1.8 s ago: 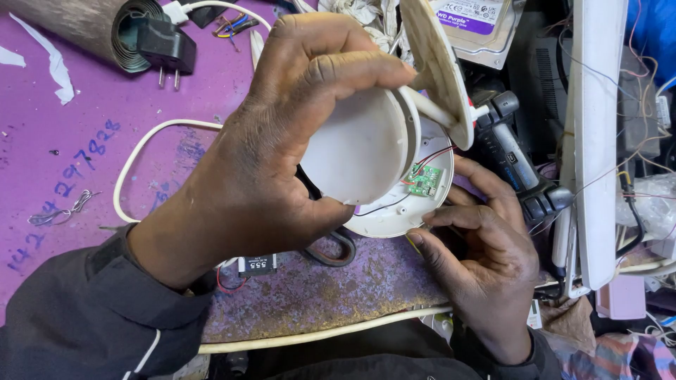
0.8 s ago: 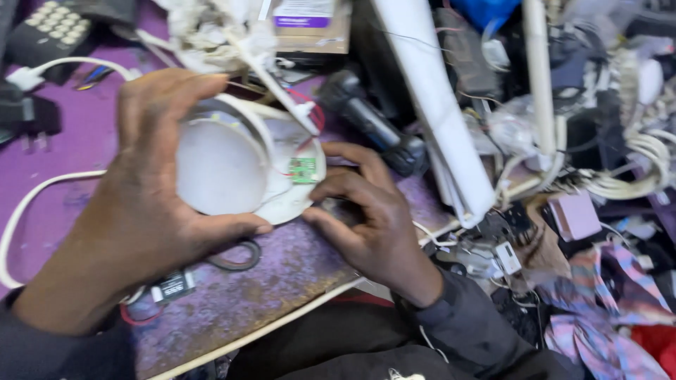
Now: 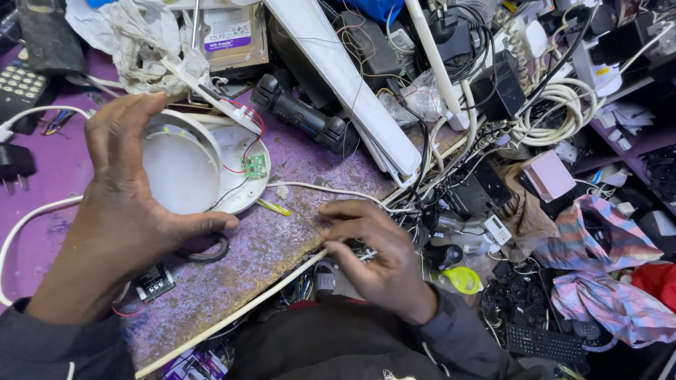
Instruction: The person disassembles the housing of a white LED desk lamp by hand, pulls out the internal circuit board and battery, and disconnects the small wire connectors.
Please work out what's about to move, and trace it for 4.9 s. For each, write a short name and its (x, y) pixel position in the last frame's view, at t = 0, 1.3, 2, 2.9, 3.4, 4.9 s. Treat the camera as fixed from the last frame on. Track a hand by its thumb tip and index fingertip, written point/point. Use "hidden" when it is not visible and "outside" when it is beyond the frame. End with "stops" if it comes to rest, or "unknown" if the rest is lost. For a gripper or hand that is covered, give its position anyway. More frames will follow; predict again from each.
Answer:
white LED desk lamp: (222, 156) (190, 138) (147, 135) (184, 141) (192, 144) (219, 161)
round frosted lamp diffuser cover: (177, 172) (135, 145) (80, 146) (114, 148) (123, 155) (174, 178)
white USB charging cable: (338, 191) (300, 183) (356, 200) (286, 166) (277, 169) (288, 190)
left hand: (233, 234)/(163, 100) (201, 195)/(108, 67) (153, 210)/(46, 58) (141, 219)/(108, 62) (158, 225)/(108, 66) (229, 236)/(169, 103)
right hand: (326, 243)/(325, 239) (341, 218)/(336, 198) (250, 164)/(244, 149) (282, 174)/(282, 161) (276, 176)/(275, 162) (283, 196)/(285, 189)

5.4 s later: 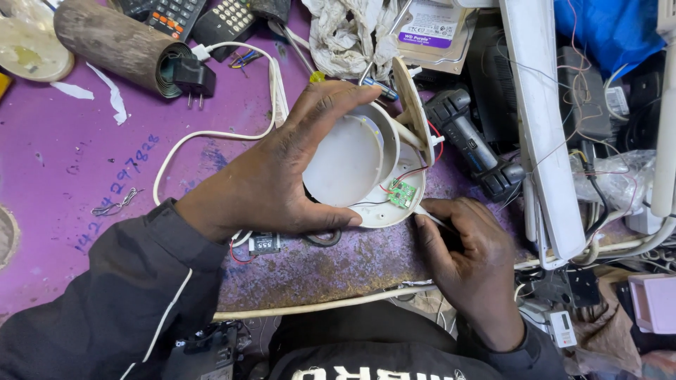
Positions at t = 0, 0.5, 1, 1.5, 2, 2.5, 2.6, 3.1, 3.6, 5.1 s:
round frosted lamp diffuser cover: (342, 160) (330, 155) (329, 151) (330, 150) (332, 147) (343, 157) stops
left hand: (361, 224)/(377, 90) (349, 197)/(374, 96) (349, 194)/(374, 94) (343, 192)/(376, 95) (345, 194)/(375, 93) (354, 211)/(380, 93) (352, 211)/(380, 96) (353, 209)/(380, 95) (353, 208)/(380, 92) (358, 212)/(383, 97)
right hand: (421, 218)/(421, 211) (419, 216)/(422, 212) (421, 215)/(423, 214) (421, 216)/(422, 211) (417, 221)/(422, 208) (418, 214)/(422, 211) (417, 215)/(419, 210) (415, 215)/(419, 210) (416, 224)/(420, 203) (412, 225)/(419, 194)

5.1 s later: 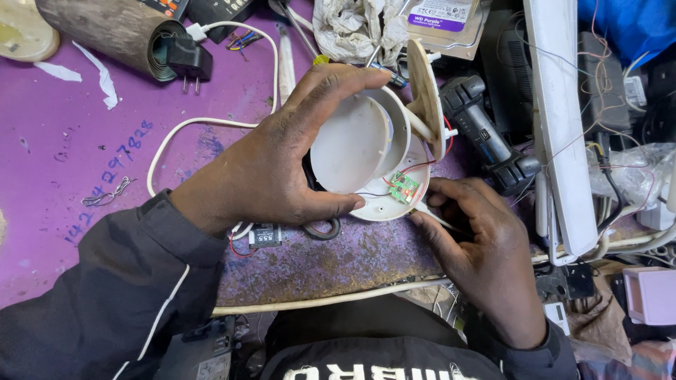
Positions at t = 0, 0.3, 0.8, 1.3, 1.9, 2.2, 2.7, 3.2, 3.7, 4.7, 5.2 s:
white LED desk lamp: (398, 155) (396, 157) (398, 155) (399, 152) (406, 150) (402, 151) (385, 152) stops
round frosted lamp diffuser cover: (349, 144) (350, 145) (346, 138) (342, 139) (348, 136) (352, 141) (337, 122) (330, 115) (337, 114) (339, 109) (333, 108)
left hand: (359, 201)/(388, 78) (359, 202)/(383, 91) (356, 196)/(369, 79) (360, 188)/(372, 84) (338, 183)/(380, 79) (354, 191)/(388, 80) (340, 168)/(379, 70) (328, 156)/(375, 67) (358, 174)/(371, 55) (359, 169)/(373, 55) (368, 163)/(367, 54)
right hand: (414, 216)/(422, 184) (413, 217)/(422, 185) (415, 227)/(436, 164) (423, 214)/(446, 147) (429, 209)/(468, 133) (422, 181)/(467, 99) (427, 160)/(444, 97) (445, 160)/(446, 98) (456, 169)/(461, 108) (432, 208)/(441, 178) (414, 224)/(415, 177)

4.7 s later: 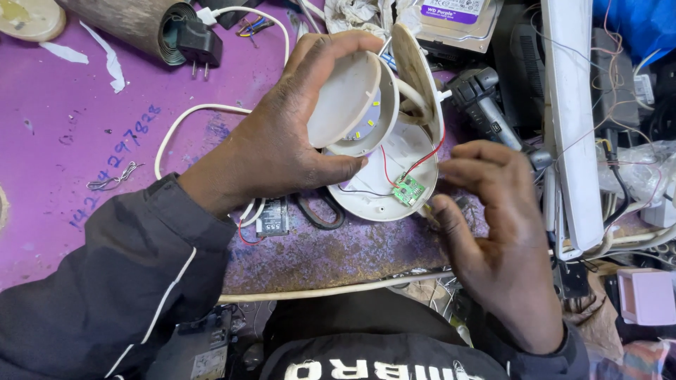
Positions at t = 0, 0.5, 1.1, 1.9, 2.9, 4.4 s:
white LED desk lamp: (393, 139) (390, 142) (402, 149) (404, 150) (405, 160) (409, 157)
round frosted lamp diffuser cover: (343, 98) (337, 96) (354, 124) (357, 126) (361, 144) (364, 145)
left hand: (362, 159)/(379, 43) (371, 153)/(373, 42) (364, 172)/(396, 57) (379, 172)/(404, 66) (375, 182)/(403, 83) (370, 179)/(408, 84)
right hand: (434, 200)/(443, 170) (416, 216)/(417, 170) (415, 215)/(406, 171) (415, 216)/(404, 174) (409, 224)/(404, 183) (409, 223)/(404, 182)

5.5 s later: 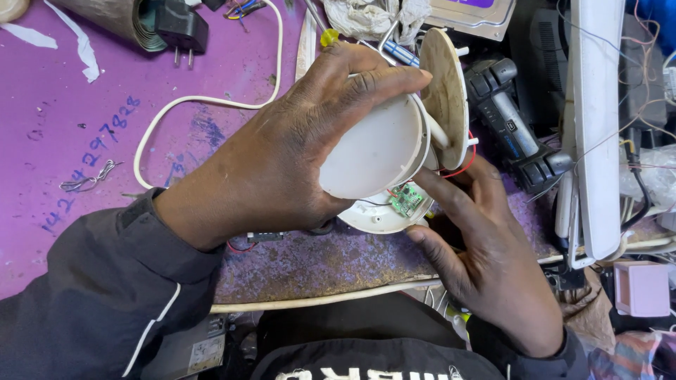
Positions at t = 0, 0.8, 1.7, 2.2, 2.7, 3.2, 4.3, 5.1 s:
white LED desk lamp: (419, 160) (419, 161) (419, 160) (419, 160) (419, 158) (411, 159) (408, 158) (401, 144)
round frosted lamp diffuser cover: (372, 146) (372, 149) (371, 148) (371, 148) (366, 144) (354, 134) (358, 132) (350, 105)
left hand: (374, 186)/(422, 79) (373, 193)/(422, 79) (374, 192)/(423, 80) (371, 188)/(422, 82) (373, 187)/(421, 77) (379, 187)/(409, 58) (382, 201)/(408, 59) (378, 173)/(388, 33)
right hand: (416, 233)/(415, 171) (406, 239)/(411, 185) (407, 238)/(411, 184) (405, 239)/(411, 185) (407, 236)/(412, 186) (407, 234)/(412, 185) (408, 234)/(418, 173) (411, 234)/(418, 181)

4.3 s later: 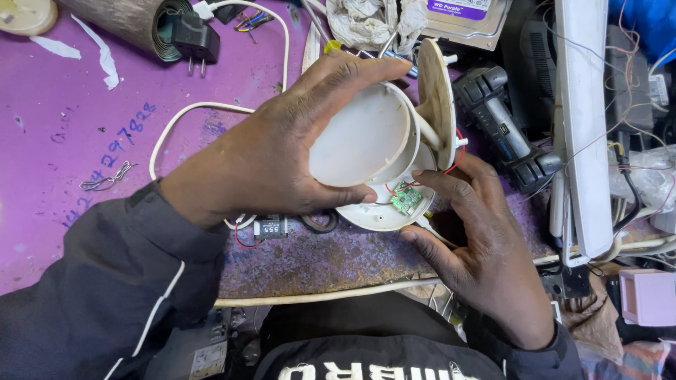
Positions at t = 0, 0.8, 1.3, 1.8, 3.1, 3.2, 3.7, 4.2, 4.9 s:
white LED desk lamp: (407, 160) (400, 147) (398, 146) (399, 147) (406, 152) (410, 150) (426, 134) (438, 109) (432, 89)
round frosted lamp diffuser cover: (359, 135) (351, 111) (350, 109) (353, 111) (365, 124) (370, 129) (383, 144) (401, 97) (394, 62)
left hand: (382, 200)/(405, 68) (377, 175)/(386, 44) (372, 171)/(384, 41) (385, 181)/(388, 45) (371, 203)/(407, 62) (371, 219)/(413, 69) (345, 197)/(433, 59) (393, 175)/(429, 14) (404, 137)/outside
right hand: (408, 234)/(417, 176) (411, 234)/(417, 183) (410, 233)/(419, 175) (411, 235)/(419, 179) (411, 236)/(435, 190) (408, 233)/(433, 186) (411, 201)/(458, 145) (492, 192)/(524, 160) (471, 248)/(488, 178)

